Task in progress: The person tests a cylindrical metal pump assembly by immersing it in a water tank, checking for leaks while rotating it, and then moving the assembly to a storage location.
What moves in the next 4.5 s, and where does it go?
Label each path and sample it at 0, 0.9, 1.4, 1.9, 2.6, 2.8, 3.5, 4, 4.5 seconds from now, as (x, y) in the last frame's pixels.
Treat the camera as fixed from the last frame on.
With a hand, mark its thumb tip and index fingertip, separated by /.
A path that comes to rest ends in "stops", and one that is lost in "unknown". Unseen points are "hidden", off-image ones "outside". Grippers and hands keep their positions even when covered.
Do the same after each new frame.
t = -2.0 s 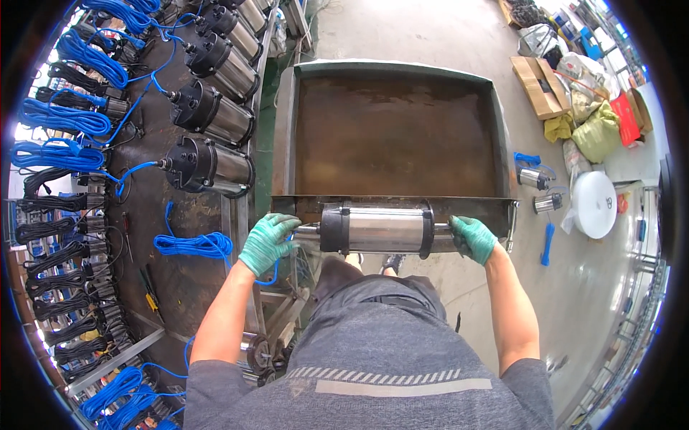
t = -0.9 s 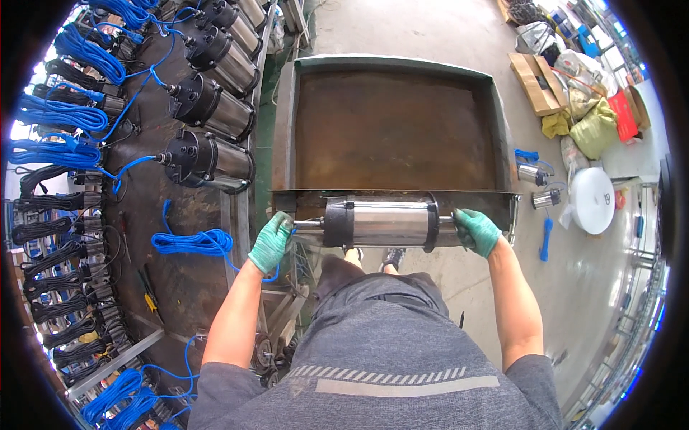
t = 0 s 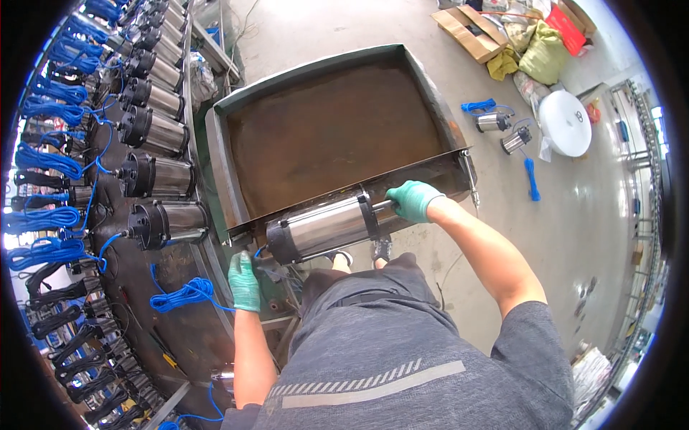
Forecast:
steel cylindrical pump with black cap: (322, 228) (308, 227) (295, 228) (252, 231) (284, 239) (279, 241) (332, 224) (332, 224) (322, 228)
black marker pen: hidden hidden hidden hidden hidden hidden (349, 266) (366, 283) (381, 250)
metal socket wrench: (385, 204) (468, 171) (469, 179) (469, 179) hidden hidden hidden hidden hidden
left hand: (244, 251)/(251, 256) (263, 249)/(257, 244) (252, 251)/(246, 244) (213, 243)/(218, 245) (248, 244)/(261, 241) (231, 256)/(240, 257) (317, 257)/(327, 271) (266, 238)/(282, 262) (271, 240)/(284, 233)
right hand: (396, 210)/(392, 198) (465, 175)/(465, 169) (483, 182)/(480, 176) (434, 175)/(428, 170) (420, 173)/(415, 171) (444, 187)/(442, 190) (381, 269)/(371, 257) (348, 274)/(334, 277) (372, 243)/(381, 230)

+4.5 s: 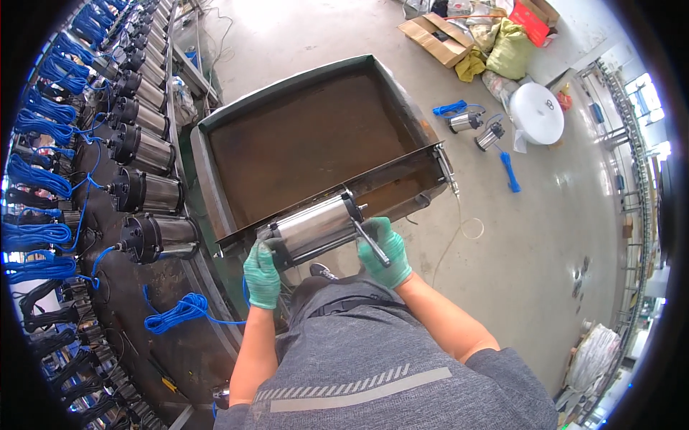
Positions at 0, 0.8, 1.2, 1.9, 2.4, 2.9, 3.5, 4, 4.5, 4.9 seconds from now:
black marker pen: (371, 243) (359, 237) (366, 235) (366, 235) (378, 234) (372, 248) (400, 218) (464, 165) (404, 167) hidden
left hand: (264, 243)/(276, 237) (265, 241)/(275, 240) (266, 241)/(276, 240) (266, 241)/(275, 240) (269, 240)/(288, 245) (317, 232)/(335, 248) (370, 205)/(356, 222) (272, 204)/(272, 209) (249, 270)/(251, 285) (238, 329)/(245, 340)
right hand: (362, 237)/(370, 223) (350, 235)/(356, 222) (355, 233)/(361, 221) (356, 232)/(361, 221) (370, 235)/(364, 225) (383, 245)/(370, 242) (439, 210)/(411, 208) (472, 185)/(465, 183) (412, 183)/(409, 185) (403, 168)/(400, 169)

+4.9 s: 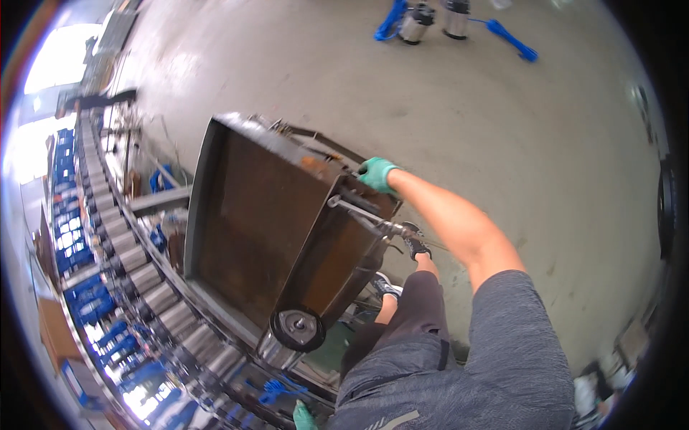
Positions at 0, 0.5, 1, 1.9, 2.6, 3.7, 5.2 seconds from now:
steel cylindrical pump with black cap: (290, 339) (290, 339) (290, 339) (293, 339) (493, 354) (532, 362) (511, 51)
coiled blue power cable: (277, 391) (277, 391) (277, 391) outside (231, 390) (562, 268) (512, 43)
left hand: (304, 396)/(315, 398) (323, 394)/(334, 392) (296, 392)/(305, 394) outside outside (591, 356)/(596, 344) (526, 341)/(522, 346)
right hand: (359, 179)/(361, 175) (378, 148)/(378, 165) (331, 265)/(334, 250) (294, 316)/(311, 296) (517, 381)/(509, 378) (529, 385)/(524, 373) (524, 54)/(522, 62)

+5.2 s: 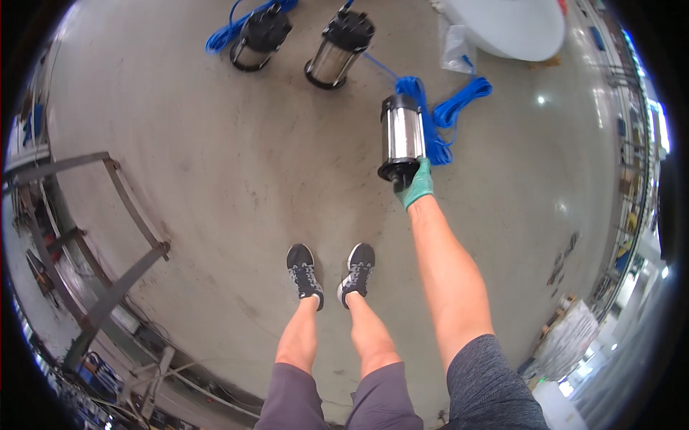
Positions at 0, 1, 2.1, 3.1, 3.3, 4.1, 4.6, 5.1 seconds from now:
left hand: outside outside (322, 419)/(322, 414) outside unknown
right hand: (421, 153)/(409, 159) (426, 296)/(432, 295) (260, 418)/(266, 401) (158, 366)/(165, 359) (188, 347)/(193, 339) (89, 363)/(93, 355) (91, 358)/(95, 348) (145, 387)/(149, 376)

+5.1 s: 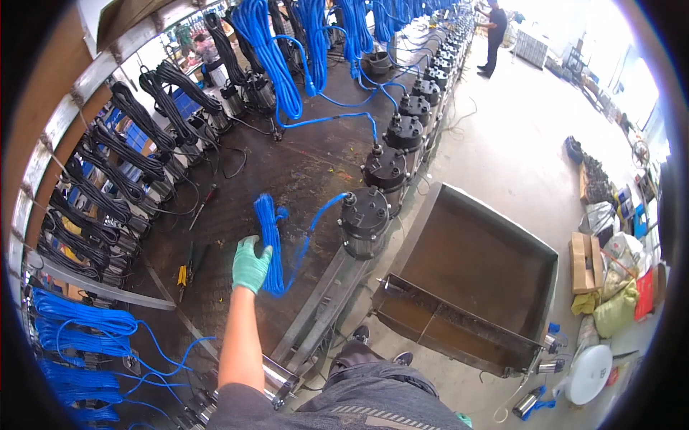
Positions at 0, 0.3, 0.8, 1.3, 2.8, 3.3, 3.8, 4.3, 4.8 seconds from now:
steel cylindrical pump with black cap: (365, 221) (365, 221) (355, 236) (303, 295) (450, 329) (447, 325) (443, 321) (442, 322) (434, 320)
metal socket wrench: hidden hidden hidden hidden hidden hidden (523, 365) (513, 353) (484, 349)
left hand: (269, 248)/(256, 237) (347, 220)/(339, 209) (339, 207)/(347, 202) (257, 281)/(268, 271) (401, 306)/(400, 309) (421, 321)/(413, 300) (423, 325)/(409, 302) (422, 325)/(409, 302) (415, 320)/(403, 298)
right hand: (458, 411)/(456, 407) (457, 415)/(453, 416) (449, 424)/(446, 424) (383, 316)/(385, 309) (492, 334)/(491, 338) (487, 331)/(488, 333) (516, 372)/(522, 373) (515, 365)/(513, 363) (489, 357)/(492, 350)

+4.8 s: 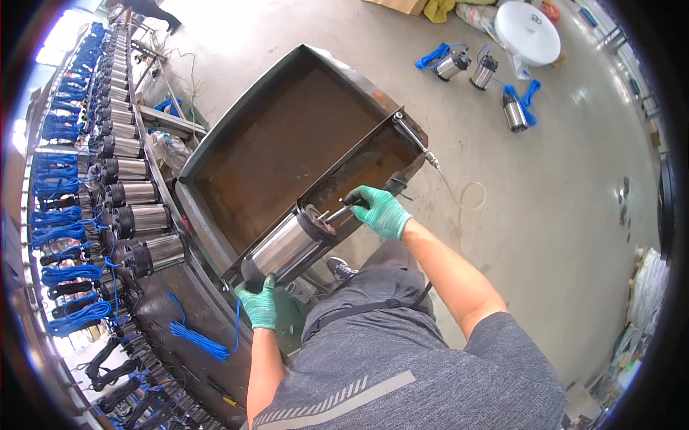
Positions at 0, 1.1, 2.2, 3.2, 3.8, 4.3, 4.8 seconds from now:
right hand: (354, 208)/(349, 199) (348, 213)/(346, 208) (346, 208)/(339, 205) (343, 200)/(355, 219) (345, 207)/(341, 203) (337, 210)/(345, 217) (344, 211)/(344, 206)

